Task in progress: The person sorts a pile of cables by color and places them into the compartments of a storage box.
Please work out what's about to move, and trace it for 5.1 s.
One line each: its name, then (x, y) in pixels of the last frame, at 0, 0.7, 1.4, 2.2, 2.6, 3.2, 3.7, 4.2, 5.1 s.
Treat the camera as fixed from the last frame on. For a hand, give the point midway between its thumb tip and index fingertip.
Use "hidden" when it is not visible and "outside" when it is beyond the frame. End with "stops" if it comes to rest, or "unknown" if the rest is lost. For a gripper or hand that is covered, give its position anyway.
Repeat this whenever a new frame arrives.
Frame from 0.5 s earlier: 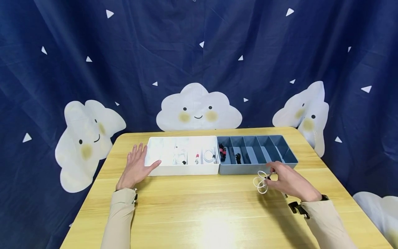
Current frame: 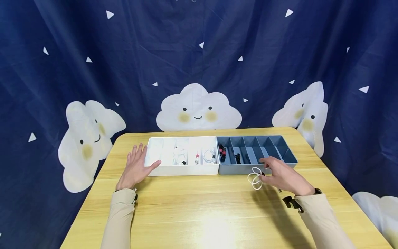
coiled white cable with black tie: (256, 178) (245, 172) (237, 165) (226, 158) (219, 154) (211, 150) (204, 147) (194, 146) (178, 146)
right hand: (259, 169) (247, 163) (239, 156) (225, 149) (219, 145) (212, 141) (204, 139) (194, 137) (177, 139)

